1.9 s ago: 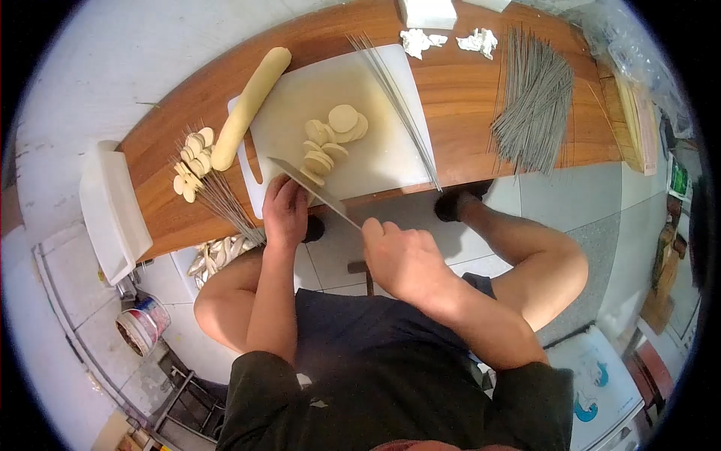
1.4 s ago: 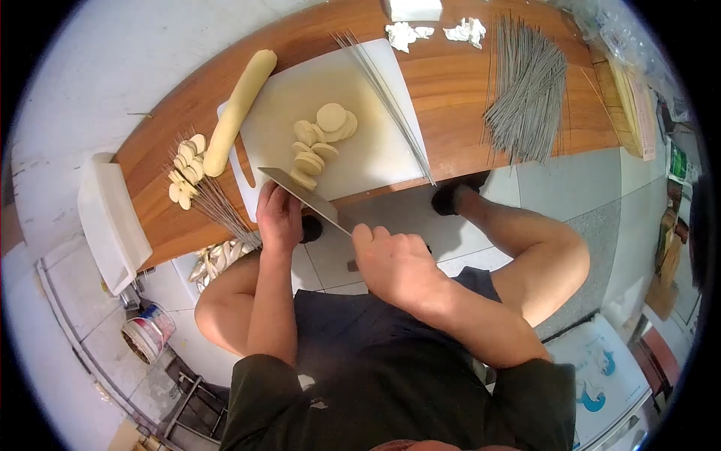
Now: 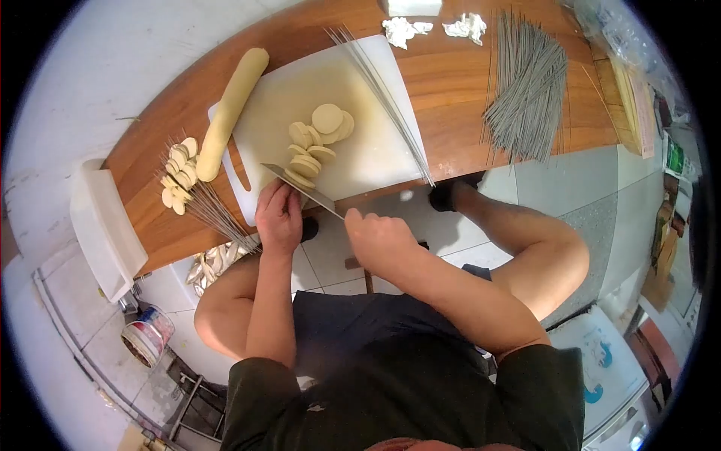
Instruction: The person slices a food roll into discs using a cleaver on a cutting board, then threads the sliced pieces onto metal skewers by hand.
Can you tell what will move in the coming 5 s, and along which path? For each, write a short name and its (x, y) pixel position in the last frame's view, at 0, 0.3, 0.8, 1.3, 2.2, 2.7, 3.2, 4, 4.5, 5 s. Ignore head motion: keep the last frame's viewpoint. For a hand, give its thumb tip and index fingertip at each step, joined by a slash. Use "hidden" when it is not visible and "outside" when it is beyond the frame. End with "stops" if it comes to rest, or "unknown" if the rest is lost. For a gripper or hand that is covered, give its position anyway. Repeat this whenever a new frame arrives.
steel cleaver with wooden handle: (306, 192) (315, 194) (319, 177) (300, 209) (302, 210) (302, 202) (303, 195) (295, 208) stops
right hand: (360, 238)/(362, 230) (362, 233)/(367, 228) (357, 223)/(372, 223) (369, 257)/(376, 255) (371, 262)/(373, 254) (358, 258)/(366, 245) (360, 240)/(362, 234) (360, 255)/(369, 251) (369, 268)/(370, 260) (367, 266)/(368, 259)

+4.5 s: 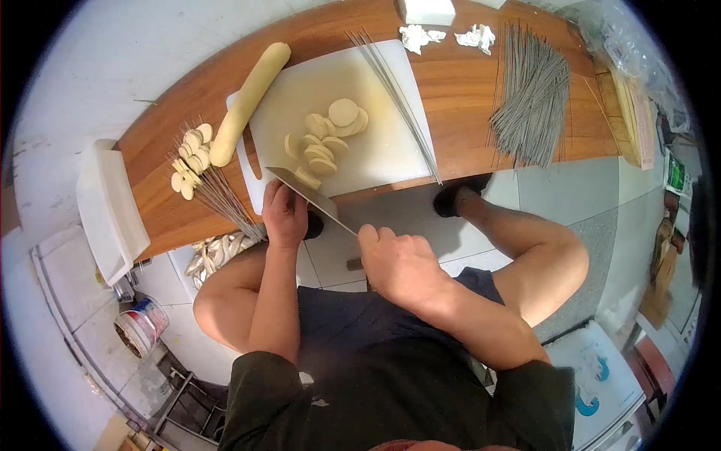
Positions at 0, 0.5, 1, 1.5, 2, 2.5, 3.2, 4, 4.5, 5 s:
steel cleaver with wooden handle: (309, 195) (307, 195) (403, 121) (437, 123) (465, 97) (452, 87) (454, 95) stops
short piece of yellow food roll: hidden hidden (302, 188) (273, 103) (295, 86) (286, 98) stops
yellow food disc: (292, 147) (292, 147) (292, 147) (292, 147) (292, 147) (292, 147) (235, 202) (238, 197) (225, 271) (257, 347)
pair of thin metal skewers: hidden hidden hidden hidden hidden hidden (393, 98) (396, 99) (353, 227) (367, 247)
left hand: (299, 190)/(296, 179) (300, 189)/(296, 181) (313, 196)/(291, 175) (284, 114)/(262, 94) (297, 97)/(282, 77) (153, 216)/(157, 212) (280, 162)/(267, 153) (280, 159)/(271, 152) (258, 185)/(271, 173) (267, 220)/(281, 199)
right hand: (376, 254)/(378, 246) (375, 252)/(376, 245) (417, 162)/(425, 173) (445, 165)/(446, 175) (474, 142)/(487, 128) (438, 127)/(450, 110) (412, 120)/(422, 118) (411, 115)/(417, 114) (378, 248)/(380, 249) (403, 275)/(401, 269)

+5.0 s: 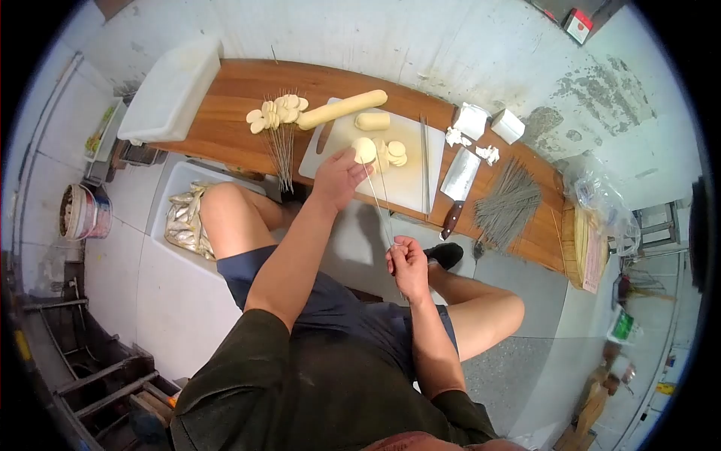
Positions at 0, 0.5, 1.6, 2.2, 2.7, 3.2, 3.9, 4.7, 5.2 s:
yellow food disc: (364, 150) (361, 144) (363, 143) (368, 149) (371, 153) (366, 158) (372, 167) (400, 187) (409, 186)
pair of thin metal skewers: (383, 212) (384, 212) (388, 213) (387, 212) (387, 212) (386, 211) (385, 210) (404, 208) (412, 206)
left hand: (352, 148)/(362, 148) (353, 146)/(360, 143) (359, 145)/(364, 141) (364, 150)/(367, 148) (365, 149)/(369, 152) (360, 148)/(366, 150) (366, 157)/(371, 160) (374, 176)/(374, 174) (370, 174)/(363, 166)

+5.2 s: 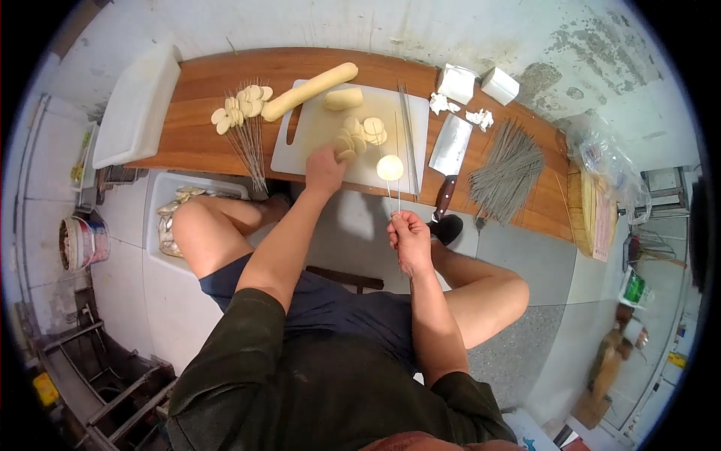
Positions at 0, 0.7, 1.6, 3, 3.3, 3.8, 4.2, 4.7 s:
yellow food disc: (390, 168) (361, 183) stops
yellow food disc: (344, 152) (328, 133) (331, 130) (341, 137) (341, 136) (340, 141) (344, 146) (351, 156)
pair of thin metal skewers: (394, 193) (368, 199) stops
left hand: (346, 160)/(337, 151) (319, 137)/(326, 133) (324, 134)/(332, 128) (333, 138)/(341, 136) (331, 139)/(341, 137) (327, 138)/(337, 135) (330, 142)/(339, 141) (340, 153)/(349, 152)
right hand: (395, 214)/(392, 217) (380, 230)/(376, 232) stops

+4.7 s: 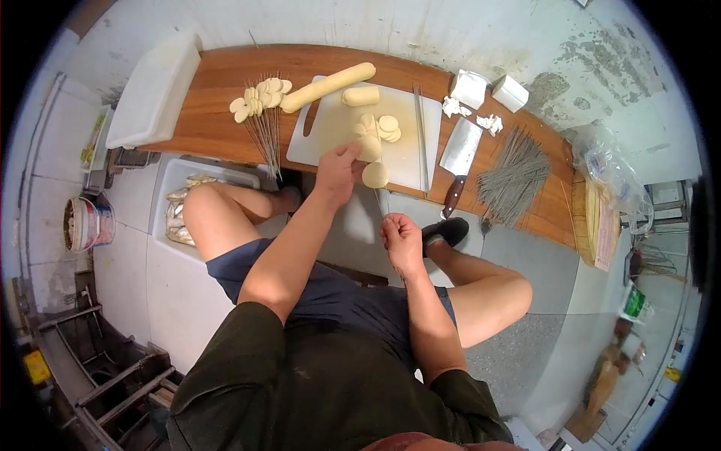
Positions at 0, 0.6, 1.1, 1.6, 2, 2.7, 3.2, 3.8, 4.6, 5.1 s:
yellow food disc: (375, 175) (380, 172) (383, 173) (376, 176) (378, 177) (359, 156) (328, 125) (322, 118) stops
yellow food disc: (367, 148) (373, 146) (374, 145) (367, 149) (370, 153) (348, 135) (314, 103) (309, 97) stops
pair of thin metal skewers: (381, 193) (385, 191) (388, 191) (382, 193) (383, 193) (376, 188) (354, 170) (347, 168) stops
left hand: (358, 143)/(366, 144) (374, 159)/(377, 152) (379, 164)/(382, 158) (362, 144)/(372, 144) (365, 149)/(375, 150) (352, 143)/(361, 141) (323, 113)/(329, 109) (322, 112)/(324, 103) stops
right hand: (386, 220)/(382, 224) (389, 216)/(385, 218) (390, 214)/(386, 217) (389, 216)/(385, 219) (388, 216)/(384, 219) (391, 212)/(389, 211) (384, 224)/(384, 214) (382, 228)/(381, 220) stops

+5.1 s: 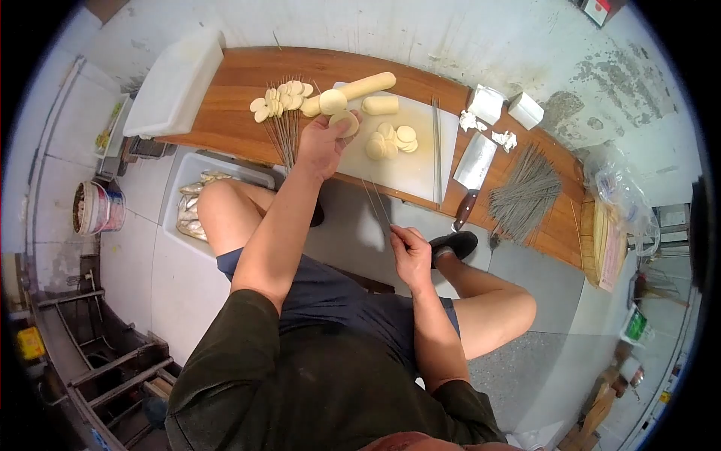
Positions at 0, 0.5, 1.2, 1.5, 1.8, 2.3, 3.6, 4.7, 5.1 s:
yellow food disc: (344, 124) (349, 126) (352, 131) (352, 132) (355, 134) (356, 136) (365, 143) stops
yellow food disc: (332, 101) (338, 102) (341, 108) (342, 109) (344, 110) (346, 112) (354, 119) stops
left hand: (348, 120)/(348, 110) (353, 120)/(353, 111) (355, 126)/(356, 116) (352, 123)/(355, 117) (355, 125)/(357, 118) (354, 125)/(359, 121) (362, 129)/(369, 128) (358, 125)/(367, 122) (362, 125)/(369, 122)

